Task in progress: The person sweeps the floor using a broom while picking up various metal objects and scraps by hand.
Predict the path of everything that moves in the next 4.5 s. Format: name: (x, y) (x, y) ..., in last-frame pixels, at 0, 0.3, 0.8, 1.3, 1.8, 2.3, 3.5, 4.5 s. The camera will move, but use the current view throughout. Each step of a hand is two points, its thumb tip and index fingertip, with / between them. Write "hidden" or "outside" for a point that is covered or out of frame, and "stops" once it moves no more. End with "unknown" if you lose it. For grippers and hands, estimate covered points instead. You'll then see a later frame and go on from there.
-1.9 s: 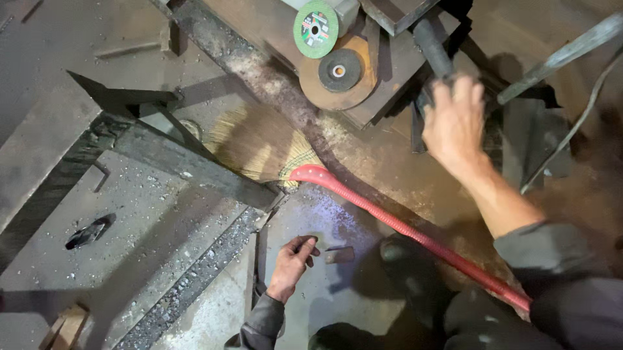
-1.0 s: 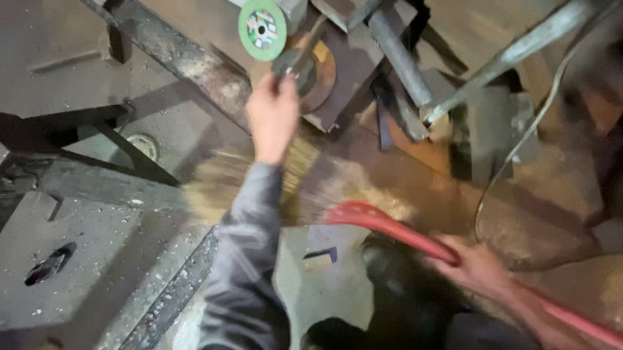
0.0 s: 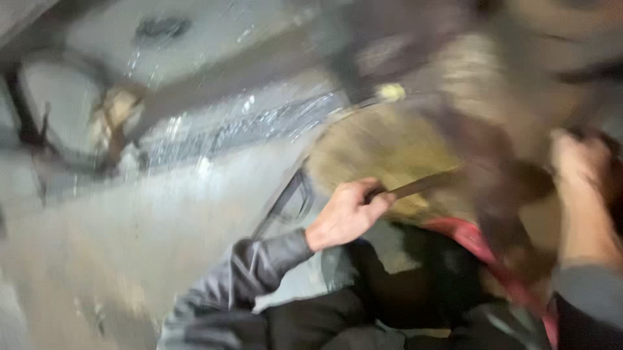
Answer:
rusty narrow metal bar: (414, 187) (324, 179) (303, 227) hidden hidden hidden hidden hidden
short grey flat bar: (478, 156) (428, 173) (346, 221) hidden hidden hidden hidden hidden
left hand: (390, 199)/(382, 201) (324, 207)/(320, 206) (295, 243)/(296, 237) (309, 240)/(305, 234) (336, 207)/(334, 191) (384, 216)/(382, 205) outside outside
right hand: (562, 163)/(580, 153) (455, 182)/(450, 171) (350, 219)/(348, 213) (440, 182)/(445, 154) (556, 41)/outside outside outside outside

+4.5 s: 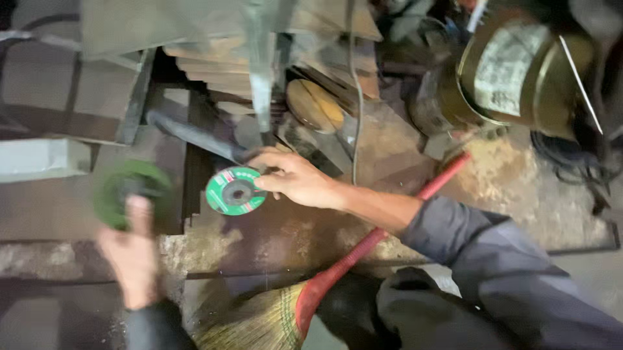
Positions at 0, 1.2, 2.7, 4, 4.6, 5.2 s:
straw broom with red handle: (321, 284) (335, 263) (317, 249) (237, 236) (159, 127) (80, 202)
long white plastic box: (44, 158) (44, 158) (44, 158) outside (19, 320) (19, 320)
dark steel pipe: (195, 136) (195, 136) (197, 108) hidden hidden (130, 73)
left hand: (137, 201)/(131, 192) (326, 294)/(320, 257) (227, 111)/(224, 131) outside (4, 44)/(85, 91) (110, 55)/(151, 99)
right hand: (259, 186)/(249, 174) (404, 247)/(404, 221) (368, 246)/(359, 227) (318, 241)/(278, 214) (201, 163)/(181, 143) (113, 216)/(91, 196)

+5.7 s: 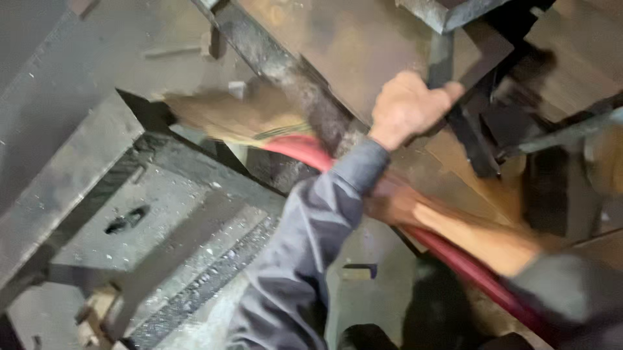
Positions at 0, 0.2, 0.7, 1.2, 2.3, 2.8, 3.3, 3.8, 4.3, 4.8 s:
straw broom with red handle: (307, 153) (459, 146) (376, 187) (302, 149) (306, 206) (323, 200) (365, 208) (391, 220) (415, 217) (418, 220)
long white plastic box: (237, 92) (237, 92) (237, 92) (237, 92) (204, 203) (215, 266) (296, 240) (387, 94) hidden hidden
dark steel pipe: (441, 63) (418, 73) (378, 95) (359, 114) stops
left hand: (457, 91)/(421, 105) (423, 98)/(394, 101) (333, 112)/(326, 101) (278, 236)/(275, 234) (223, 231)/(211, 233) (241, 312)/(240, 306) (307, 313)/(303, 289) (367, 191)/(348, 163) (294, 189)/(286, 186) (299, 188)/(295, 188)
right hand: (363, 186)/(356, 169) (470, 216)/(469, 171) (403, 246)/(404, 217) (332, 180)/(333, 156) (349, 240)/(349, 226) (361, 241)/(361, 223) (394, 255)/(396, 231) (419, 267)/(426, 240) (454, 279)/(461, 252) (458, 283)/(463, 260)

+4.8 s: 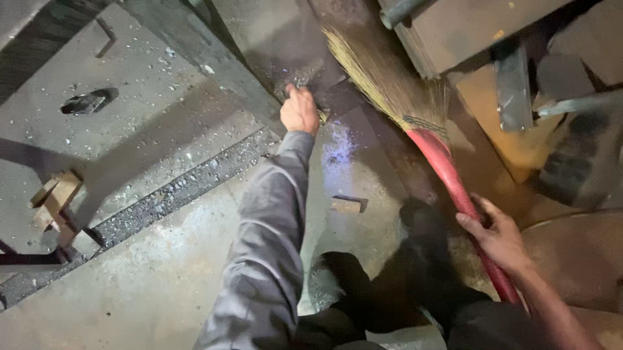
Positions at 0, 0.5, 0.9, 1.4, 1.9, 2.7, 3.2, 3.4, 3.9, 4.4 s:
straw broom with red handle: (433, 151) (437, 177) (415, 197) (407, 181) (456, 178) (524, 203) (382, 213) (399, 205) (348, 136) (383, 165)
long thin metal strip: hidden hidden (251, 206) (258, 217) (289, 211) hidden hidden hidden hidden hidden
bent metal wire: (262, 242) (262, 242) (266, 230) (250, 229) (280, 193) hidden hidden hidden hidden hidden
small rectangular metal block: (347, 205) (347, 205) (347, 205) (347, 205) (347, 205) (326, 225) (313, 237) (308, 242) (267, 181) (296, 130)
right hand: (460, 218)/(469, 197) (467, 251)/(473, 239) (471, 268)/(471, 251) (476, 249)/(476, 230) (511, 270)/(511, 250) (554, 299)/(567, 273) (456, 271)/(460, 253) (463, 262)/(459, 249) (392, 205)/(390, 188) (429, 242)/(428, 233)

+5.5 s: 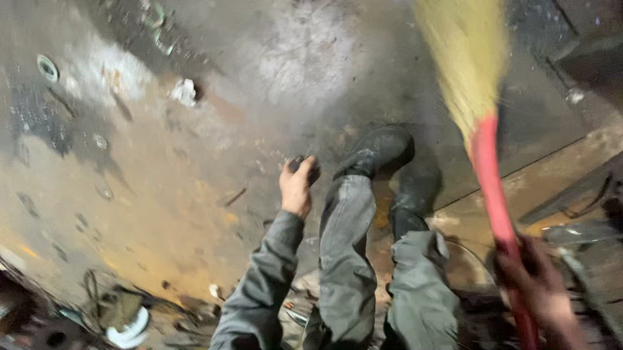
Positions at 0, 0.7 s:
straw broom with red handle: (485, 146) outside
small rectangular metal block: (306, 168) (257, 108)
left hand: (312, 159)/(309, 157) (279, 121)/(288, 130)
right hand: (495, 255)/(504, 224) (404, 76)/(425, 80)

